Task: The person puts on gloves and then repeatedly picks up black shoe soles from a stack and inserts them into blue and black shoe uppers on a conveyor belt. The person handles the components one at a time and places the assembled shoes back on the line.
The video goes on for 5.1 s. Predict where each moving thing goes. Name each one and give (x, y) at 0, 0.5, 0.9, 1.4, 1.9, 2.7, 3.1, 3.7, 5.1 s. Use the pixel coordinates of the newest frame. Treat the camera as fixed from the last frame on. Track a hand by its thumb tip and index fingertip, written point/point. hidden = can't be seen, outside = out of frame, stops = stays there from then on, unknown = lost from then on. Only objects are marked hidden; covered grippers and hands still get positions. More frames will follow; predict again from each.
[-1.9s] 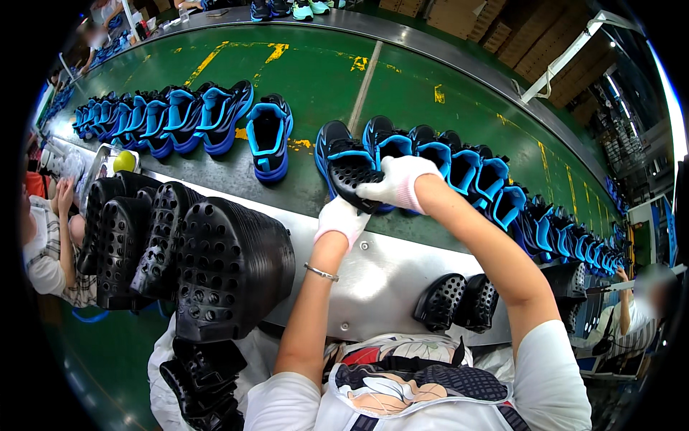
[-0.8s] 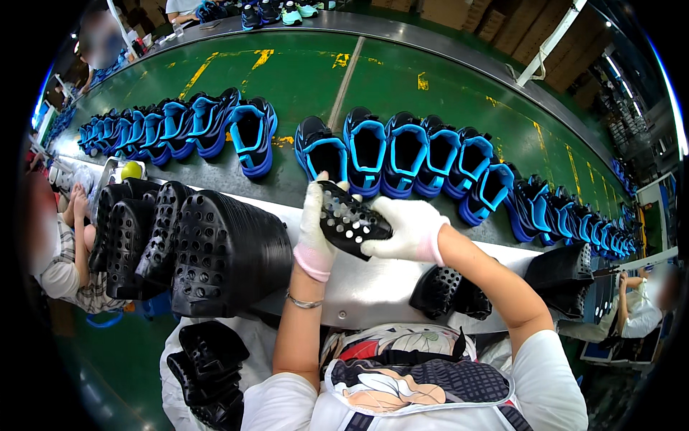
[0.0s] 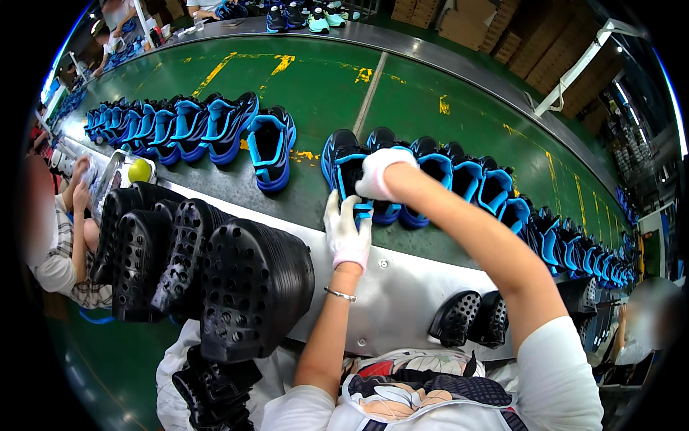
black perforated shoe insert: (493, 318) (493, 318) (493, 318) (493, 318) (493, 318) (498, 313) (494, 313) (494, 312) (441, 210)
blue and black shoe: (347, 172) (349, 164) (344, 164) (352, 159) (352, 174) (330, 166) (321, 163) stops
blue and black shoe: (385, 156) (385, 156) (385, 156) (385, 156) (427, 182) (393, 181) (388, 179) (395, 185) (410, 184)
blue and black shoe: (428, 172) (428, 172) (428, 172) (429, 179) (467, 201) (448, 196) stops
blue and black shoe: (463, 178) (463, 178) (463, 178) (463, 178) (492, 186) (469, 182) stops
left hand: (366, 215)/(353, 200) (368, 207)/(359, 200) (365, 200)/(351, 203) (374, 189)/(359, 178) (450, 227)/(446, 212) (327, 190)/(313, 182) (422, 217)/(411, 194) (424, 224)/(418, 202) (445, 237)/(433, 217)
right hand: (362, 190)/(374, 186) (346, 168)/(344, 157) (345, 166)/(347, 165) (416, 220)/(424, 210) (468, 233)/(473, 224) (501, 344)/(510, 327) (498, 343)/(509, 326) (497, 341)/(510, 327) (465, 230)/(478, 225)

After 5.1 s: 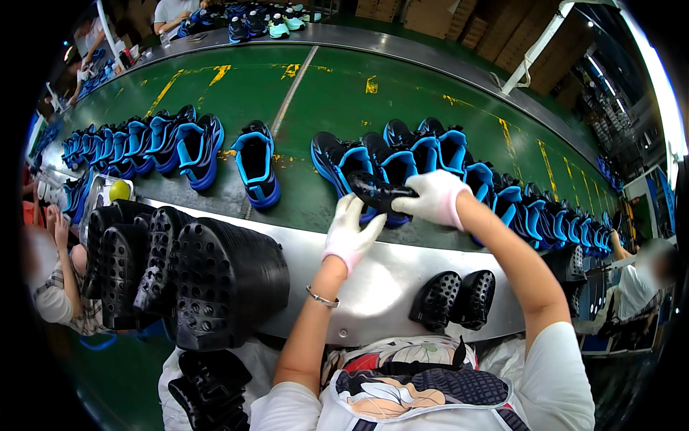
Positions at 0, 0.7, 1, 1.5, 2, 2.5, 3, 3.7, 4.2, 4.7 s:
black perforated shoe insert: (438, 300) (438, 300) (438, 300) (438, 300) (438, 300) (455, 296) (458, 298) (457, 277) (457, 231) (436, 183)
blue and black shoe: (347, 170) (339, 171) (336, 171) (319, 152) (313, 161) stops
blue and black shoe: (393, 170) (393, 170) (393, 170) (393, 170) (394, 185) (407, 178) stops
blue and black shoe: (448, 147) (448, 147) (448, 147) (445, 150) (459, 179) (481, 189) stops
left hand: (381, 216)/(368, 199) (379, 211)/(363, 209) (372, 210)/(360, 210) (356, 178)/(344, 166) (422, 220)/(413, 209) (431, 228)/(421, 203) (430, 258)/(424, 240) (451, 247)/(452, 236) (444, 222)/(448, 216) (441, 224)/(433, 203)
right hand: (396, 206)/(417, 200) (328, 154)/(342, 158) (330, 150)/(339, 160) (442, 160)/(442, 161) (464, 211)/(461, 209) (454, 317)/(463, 296) (452, 324)/(464, 311) (472, 303)/(477, 279) (471, 252)/(485, 254) (450, 184)/(461, 184)

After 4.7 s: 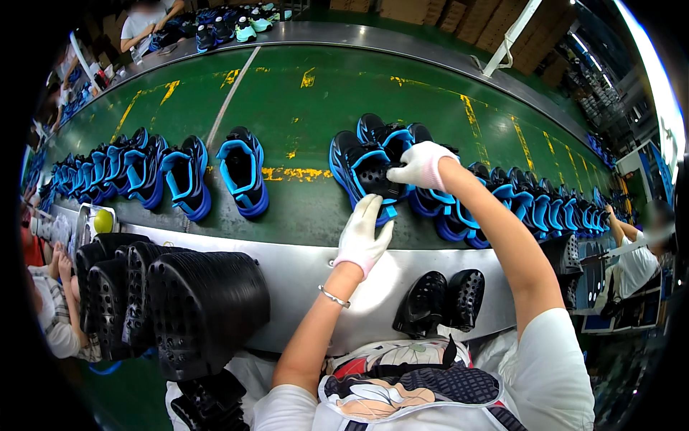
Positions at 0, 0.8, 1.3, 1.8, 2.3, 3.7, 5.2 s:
black perforated shoe insert: (465, 298) (465, 298) (465, 298) (472, 293) (492, 297) (409, 216) hidden
blue and black shoe: (361, 175) (351, 172) (323, 170) (245, 173) stops
blue and black shoe: (390, 142) (390, 142) (390, 142) (371, 151) (342, 161) (307, 176) (307, 176)
blue and black shoe: (426, 189) (426, 189) (426, 189) (426, 189) (426, 189) (426, 189) (365, 167)
left hand: (388, 222)/(377, 199) (383, 214)/(369, 206) (347, 202)/(341, 181) (408, 200)/(401, 176) (378, 190)/(366, 180) (407, 222)/(398, 215) (387, 212)/(371, 211)
right hand: (391, 176)/(409, 174) (352, 178)/(355, 170) (484, 293)/(486, 284) (463, 326)/(473, 309) (494, 324)/(499, 307) (430, 240)/(447, 233) (366, 177)/(368, 178)

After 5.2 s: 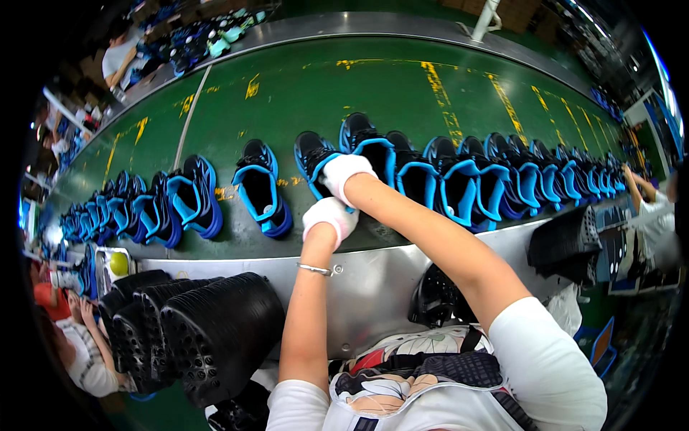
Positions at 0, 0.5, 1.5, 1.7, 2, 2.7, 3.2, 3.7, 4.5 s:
black perforated shoe insert: (434, 296) (434, 296) (450, 295) (465, 293) (445, 289) (417, 214) hidden hidden hidden
black perforated shoe insert: (488, 285) (488, 285) (488, 285) (488, 285) (488, 285) (488, 285) (488, 285) (488, 285) (508, 279)
blue and black shoe: (321, 167) (299, 181) stops
blue and black shoe: (369, 151) (366, 157) (395, 198) (395, 198) (395, 198) (384, 190) (371, 180) (371, 180) (384, 194)
left hand: (354, 209)/(341, 210) (384, 199)/(375, 178) (409, 252)/(406, 231) (421, 252)/(415, 232) (419, 246)/(439, 240) (411, 235)/(398, 216) (407, 226)/(391, 218) (407, 227)/(391, 216) (398, 224)/(382, 209)
right hand: (323, 178)/(330, 177) (409, 224)/(415, 214) (454, 307)/(464, 291) (473, 307)/(483, 290) (466, 316)/(471, 286) (428, 225)/(443, 214) (376, 186)/(375, 184) (380, 187)/(379, 186) (503, 298)/(508, 275)

